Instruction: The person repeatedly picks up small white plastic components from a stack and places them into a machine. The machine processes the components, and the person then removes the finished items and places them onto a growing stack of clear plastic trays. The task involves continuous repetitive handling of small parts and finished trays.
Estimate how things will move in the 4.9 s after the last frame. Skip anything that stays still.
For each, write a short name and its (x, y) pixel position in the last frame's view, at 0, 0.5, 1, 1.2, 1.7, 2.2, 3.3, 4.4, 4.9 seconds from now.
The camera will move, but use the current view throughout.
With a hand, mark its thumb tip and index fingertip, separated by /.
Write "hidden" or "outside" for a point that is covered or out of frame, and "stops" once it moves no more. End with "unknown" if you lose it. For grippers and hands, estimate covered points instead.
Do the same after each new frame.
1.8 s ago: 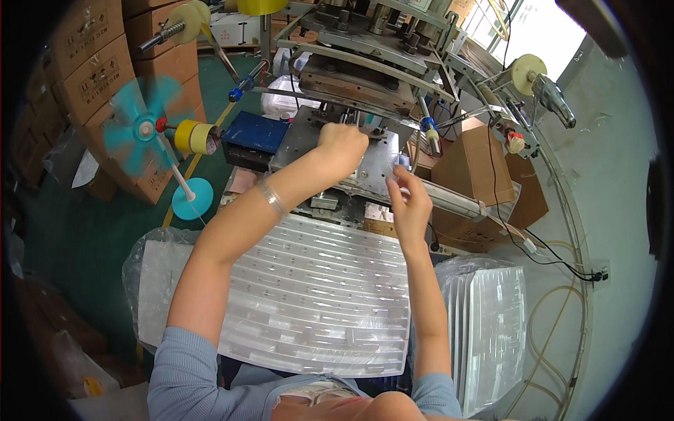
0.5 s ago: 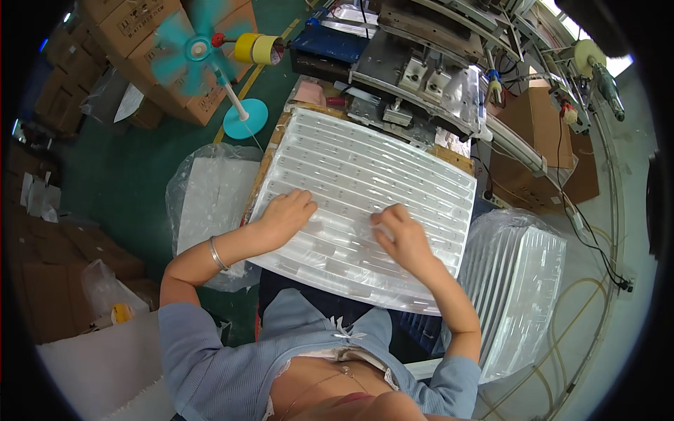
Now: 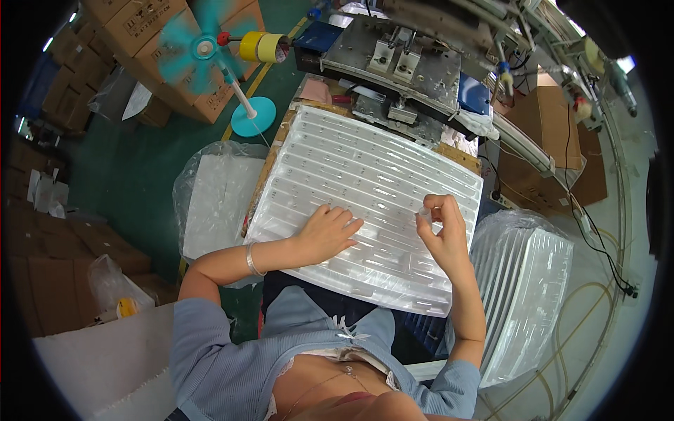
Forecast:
small translucent plastic cap: (447, 50) (447, 50) (447, 50) (447, 50) (368, 95) (310, 184) hidden hidden hidden
small translucent plastic cap: (425, 216) (455, 207) (490, 172) (502, 131) (449, 55) hidden (415, 36) (335, 196) (362, 189)
small translucent plastic cap: hidden hidden hidden hidden hidden (374, 244) (480, 136) hidden hidden
small translucent plastic cap: hidden hidden hidden hidden hidden hidden hidden (375, 232) (472, 153)
left hand: (351, 241)/(360, 221) (311, 206)/(316, 194) (352, 213)/(358, 200) (441, 105)/(443, 82) (370, 99)/(369, 86) (302, 175)/(311, 169) (427, 85)/(415, 56) (352, 185)/(362, 173) (361, 193)/(373, 188)
right hand: (420, 218)/(427, 207) (447, 206)/(451, 199) (488, 186)/(491, 176) (498, 147)/(503, 137) (445, 59)/(449, 49) (379, 253)/(371, 240) (473, 148)/(481, 134) (387, 241)/(379, 233) (466, 166)/(474, 149)

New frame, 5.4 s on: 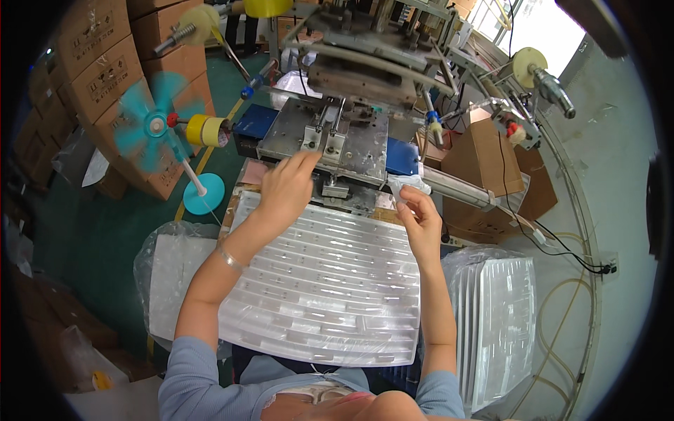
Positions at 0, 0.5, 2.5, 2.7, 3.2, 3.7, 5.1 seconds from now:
small translucent plastic cap: (331, 113) (349, 157) hidden hidden hidden hidden hidden
small translucent plastic cap: (398, 193) (370, 128) hidden hidden hidden hidden hidden
small translucent plastic cap: hidden hidden (398, 266) (404, 263) (409, 253) (430, 236) hidden
small translucent plastic cap: hidden hidden hidden hidden hidden (372, 124) (309, 263)
left hand: (307, 176)/(317, 156) (346, 169)/(352, 154) (293, 290)/(315, 284) (300, 287)/(323, 277) (338, 313)/(359, 304) (352, 241)/(369, 218) (296, 249)/(314, 246)
right hand: (398, 205)/(400, 193) (371, 134)/(375, 123) (397, 272)/(399, 259) (399, 269)/(406, 249) (409, 262)/(411, 253) (427, 250)/(430, 238) (392, 304)/(382, 295)

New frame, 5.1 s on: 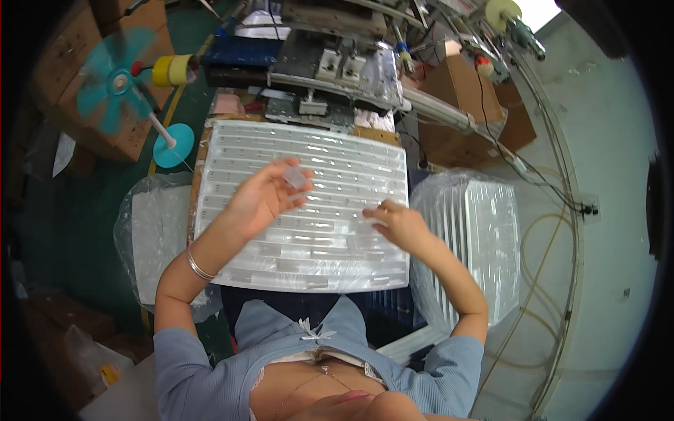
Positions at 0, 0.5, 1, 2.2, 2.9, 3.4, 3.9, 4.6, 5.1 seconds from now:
small translucent plastic cap: hidden hidden (325, 30) (314, 196) (285, 149) hidden hidden hidden hidden
small translucent plastic cap: (295, 177) (303, 199) hidden hidden hidden hidden hidden hidden hidden
small translucent plastic cap: (370, 219) (378, 211) (398, 121) hidden hidden (335, 36) (314, 116) (308, 167) (320, 188)
small translucent plastic cap: hidden hidden hidden (349, 238) (388, 166) (392, 86) (351, 38) (353, 43) hidden
left hand: (279, 166)/(298, 162) (310, 210)/(321, 200) (328, 88)/(324, 61) (320, 174)/(331, 177) (295, 153)/(295, 143) (332, 64)/(343, 49) (315, 120)/(320, 106) (315, 178)/(319, 161) (323, 199)/(325, 183)
right hand: (381, 224)/(370, 215) (376, 217)/(373, 204) (402, 133)/(403, 122) (347, 244)/(350, 231) (385, 177)/(386, 159) (395, 97)/(401, 95) (347, 46)/(348, 38) (351, 47)/(356, 36) (386, 212)/(380, 203)

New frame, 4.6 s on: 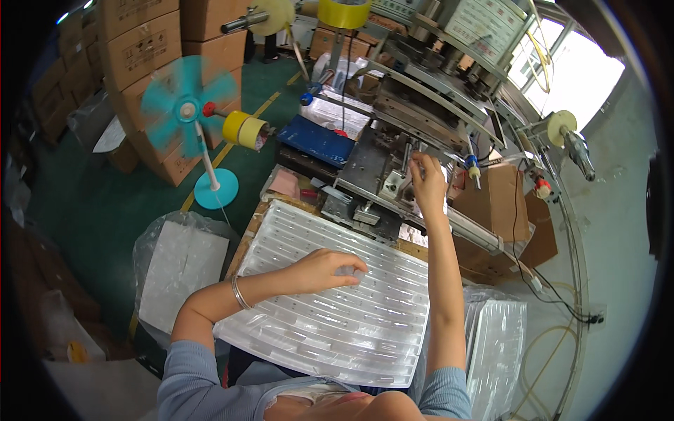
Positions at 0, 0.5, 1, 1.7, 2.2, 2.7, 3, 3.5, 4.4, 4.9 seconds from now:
small translucent plastic cap: (352, 274) (357, 294) (373, 322) hidden hidden hidden hidden hidden hidden hidden
small translucent plastic cap: hidden hidden (385, 341) (427, 329) (427, 330) (428, 328) (425, 323) (450, 316) (453, 307) (447, 300)
left hand: (356, 285)/(363, 270) (358, 305)/(362, 290) (365, 328)/(371, 318) (379, 328)/(389, 319) (365, 334)/(364, 326) (388, 336)/(391, 331) (403, 338)/(407, 332) (372, 233)/(381, 215) (317, 117)/(314, 93) (292, 144)/(299, 135)
right hand: (412, 165)/(418, 154) (407, 321)/(403, 312) (393, 346)/(385, 338) (422, 337)/(430, 322) (424, 338)/(433, 324) (423, 334)/(433, 320) (421, 331)/(431, 316) (443, 323)/(455, 309) (440, 306)/(453, 289) (442, 308)/(450, 300)

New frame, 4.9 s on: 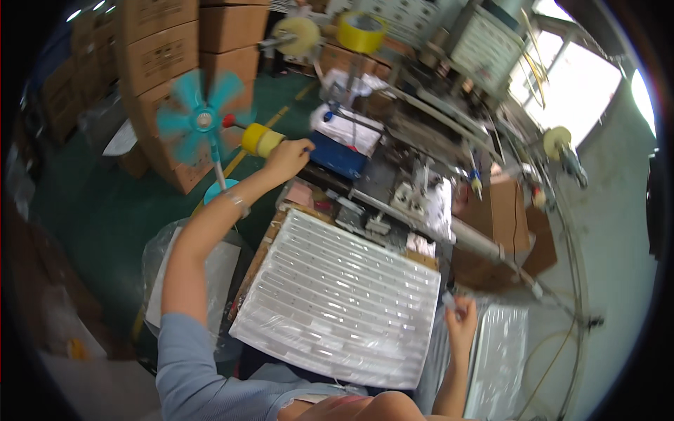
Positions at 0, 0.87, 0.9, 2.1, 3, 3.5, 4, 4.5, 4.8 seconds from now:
small translucent plastic cap: (450, 302) (430, 185) (429, 184) hidden hidden hidden hidden hidden hidden
small translucent plastic cap: hidden hidden hidden hidden (395, 350) (427, 316) (423, 292) (409, 295) (417, 298)
left hand: (305, 157)/(312, 149) (413, 196)/(411, 184) (408, 205)/(407, 194) (362, 359)/(370, 363) outside (324, 163)/(323, 135) (311, 189)/(318, 174) (290, 255)/(305, 249) (300, 255)/(314, 247)
right hand: (445, 310)/(453, 302) (429, 193)/(433, 184) (427, 191)/(431, 182) (448, 259)/(452, 253) (398, 358)/(395, 346) (422, 320)/(424, 310) (422, 299)/(428, 287) (407, 299)/(407, 292) (413, 298)/(414, 291)

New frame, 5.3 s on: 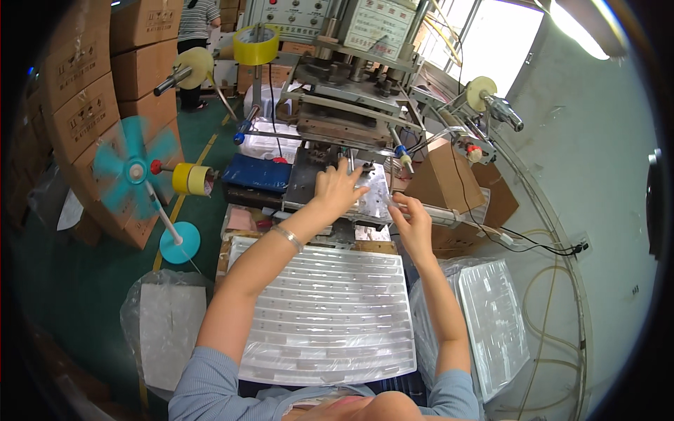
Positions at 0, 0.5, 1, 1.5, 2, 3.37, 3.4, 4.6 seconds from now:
small translucent plastic cap: (348, 160) (311, 241) (280, 301) (299, 329) hidden hidden hidden hidden
small translucent plastic cap: (395, 203) (346, 164) (345, 169) (345, 169) (345, 169) (345, 169) (345, 169) (186, 326)
small translucent plastic cap: hidden hidden hidden hidden (429, 325) (412, 276) (413, 270) hidden
left hand: (364, 192)/(359, 171) (317, 247)/(315, 235) (287, 304)/(293, 297) (315, 337)/(316, 322) (389, 330)/(397, 320) (315, 245)/(319, 234) (325, 236)/(328, 225) (177, 317)/(184, 304)
right hand: (391, 209)/(395, 200) (345, 172)/(345, 167) (370, 235)/(373, 224) (409, 270)/(410, 266) (426, 331)/(429, 322) (415, 274)/(419, 266) (416, 267)/(419, 261) (336, 218)/(340, 203)

